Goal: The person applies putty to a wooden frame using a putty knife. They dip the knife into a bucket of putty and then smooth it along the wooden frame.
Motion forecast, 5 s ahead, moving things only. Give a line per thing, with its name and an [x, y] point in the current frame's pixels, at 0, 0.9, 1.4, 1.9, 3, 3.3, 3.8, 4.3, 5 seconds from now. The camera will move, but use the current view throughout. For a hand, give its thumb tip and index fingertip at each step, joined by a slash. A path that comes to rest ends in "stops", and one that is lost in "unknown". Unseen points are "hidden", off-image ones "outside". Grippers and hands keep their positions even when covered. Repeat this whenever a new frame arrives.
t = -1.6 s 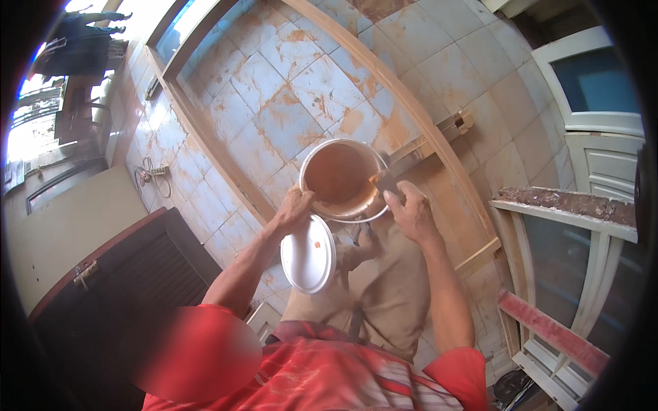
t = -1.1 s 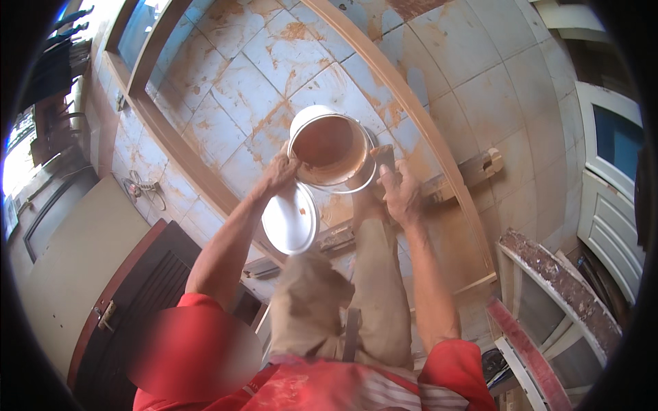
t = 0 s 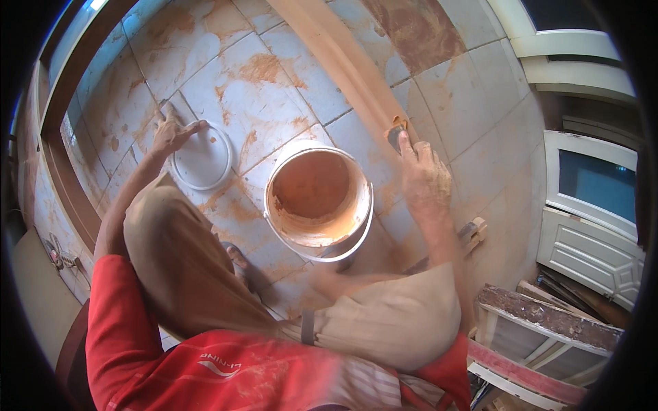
white round bucket lid: [202, 156] [203, 170] stops
putty knife: [399, 139] [451, 191] [398, 94] [389, 98] [453, 119] [445, 134] [358, 46] outside outside
left hand: [201, 128]/[169, 100] [202, 141]/[171, 99] [204, 140]/[174, 99] [205, 141]/[172, 99] [209, 142]/[174, 95] [212, 142]/[178, 94] [187, 146]/[173, 95] [184, 115]/[159, 77] [184, 121]/[160, 83]
right hand: [411, 157]/[407, 135] [449, 201]/[453, 192] [404, 102]/[405, 87] [401, 117]/[397, 94] [450, 133]/[454, 119] [443, 155]/[446, 138] [361, 55]/[363, 59] outside outside

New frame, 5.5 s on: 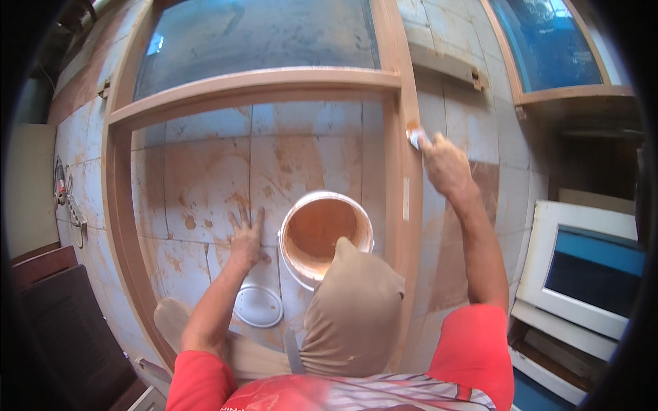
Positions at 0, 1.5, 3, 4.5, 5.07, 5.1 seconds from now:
white bucket of putty: [325, 232] [325, 232] [338, 218] [341, 226] stops
white round bucket lid: [258, 305] [258, 305] [258, 305] [308, 238] [325, 244] [325, 246]
putty knife: [418, 139] [369, 253] [386, 298] [397, 238] [391, 233] [391, 235]
left hand: [267, 262]/[262, 209] [256, 265]/[253, 254] [301, 214]/[302, 195] [290, 210]/[293, 192] [305, 216]/[307, 198] [305, 214]/[308, 196]
right hand: [432, 152]/[425, 142] [377, 264]/[385, 249] [394, 310]/[392, 299] [380, 249]/[384, 239] [376, 242]/[379, 245] [377, 243]/[380, 245]

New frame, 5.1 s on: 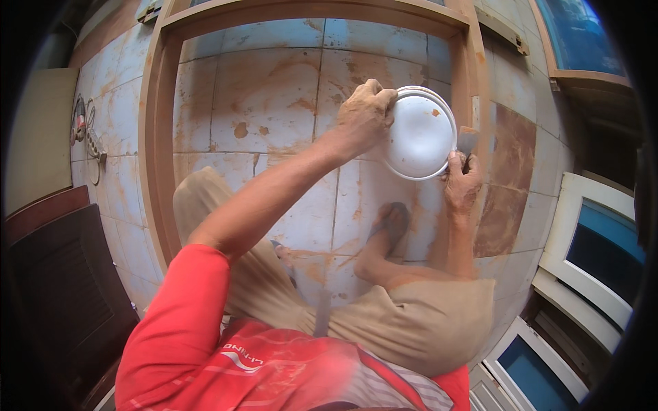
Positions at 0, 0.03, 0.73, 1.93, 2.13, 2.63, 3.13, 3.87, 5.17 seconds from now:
white round bucket lid: [418, 135] [419, 137] [435, 122] [440, 110] stops
putty knife: [466, 145] [466, 147] [471, 138] [462, 158] [463, 217] hidden hidden hidden [178, 252]
wooden door frame with glass pane: [471, 108] [471, 108] [471, 108] [471, 108] [471, 108] [471, 108] [471, 108] [471, 108] [179, 126]
left hand: [393, 112]/[396, 96] [394, 110]/[397, 94] [416, 87]/[418, 82] [369, 117]/[348, 112] [217, 219]/[211, 217] [143, 363]/[150, 358] unknown
right hand: [453, 152]/[453, 157] [454, 152]/[453, 158] [458, 147]/[463, 159] [454, 164]/[461, 161] [453, 225]/[453, 218] [405, 395]/[405, 388] [253, 357]/[259, 353] [112, 345]/[117, 347] [189, 247]/[194, 237]

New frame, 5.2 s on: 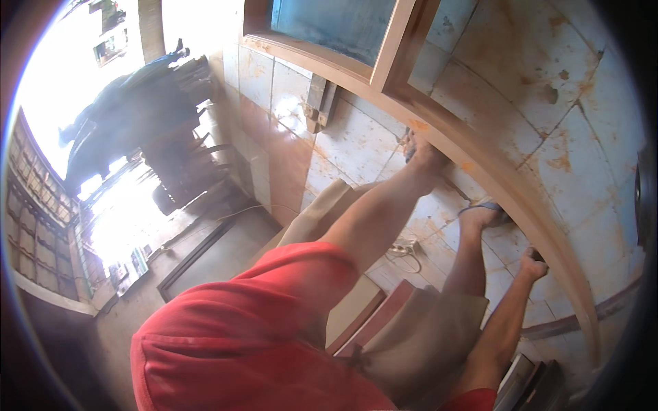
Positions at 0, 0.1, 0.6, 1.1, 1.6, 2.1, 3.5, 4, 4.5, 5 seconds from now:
wooden door frame with glass pane: [463, 154] [442, 144] [446, 159] [462, 163] [548, 202] [615, 151] hidden hidden hidden hidden
left hand: [415, 133]/[432, 133] [418, 134]/[433, 136] [431, 140]/[440, 146] [381, 228]/[354, 165] unknown
right hand: [543, 241]/[539, 228] [550, 238]/[545, 224] [552, 253]/[549, 234] unknown

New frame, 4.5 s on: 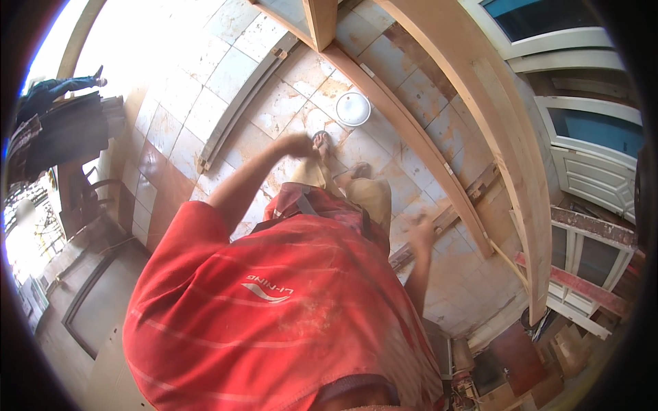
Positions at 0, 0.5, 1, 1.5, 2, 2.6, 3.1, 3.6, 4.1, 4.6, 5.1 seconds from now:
white round bucket lid: [353, 109] [353, 109] [359, 110] [348, 103] [339, 95] [313, 68] hidden hidden hidden hidden hidden
putty knife: hidden hidden [389, 116] [375, 100] [365, 95] [349, 92] [348, 94] [347, 96] [346, 99] [343, 101] [341, 104]
left hand: [331, 155]/[320, 151] [319, 214]/[319, 215] [366, 137]/[365, 107] [358, 120]/[357, 94] [351, 115]/[350, 87] [300, 62]/[298, 58] [284, 103]/[284, 104] [292, 108]/[287, 102] [278, 81]/[267, 73] [282, 78]/[263, 67] [280, 75]/[262, 68]
right hand: [417, 220]/[419, 226] [394, 232]/[395, 236] [382, 118]/[388, 120] [369, 101]/[373, 108] [361, 97]/[366, 99] [351, 97]/[354, 94] [347, 106]/[348, 107] [346, 107]/[348, 106] [349, 102]/[354, 106] [343, 106]/[344, 107] [342, 106]/[346, 106]

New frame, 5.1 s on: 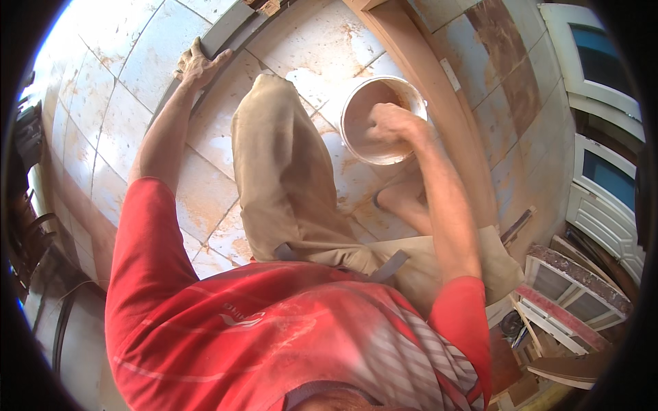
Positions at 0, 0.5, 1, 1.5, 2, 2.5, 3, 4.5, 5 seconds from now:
putty knife: [371, 127] [389, 118] [386, 123] [384, 127] [411, 118] [422, 30] [407, 20] [403, 8] [408, 15]
left hand: [231, 52]/[197, 39] [232, 52]/[197, 39] [245, 58]/[211, 37] [235, 53]/[200, 33] [233, 57]/[198, 38] unknown
right hand: [375, 133]/[381, 132] [400, 128]/[408, 134] [377, 134]/[385, 129] [379, 130]/[386, 126] [420, 126]/[417, 136] [425, 33]/[417, 37] [396, 24]/[394, 13] [401, 23]/[394, 10] [402, 22]/[400, 11]

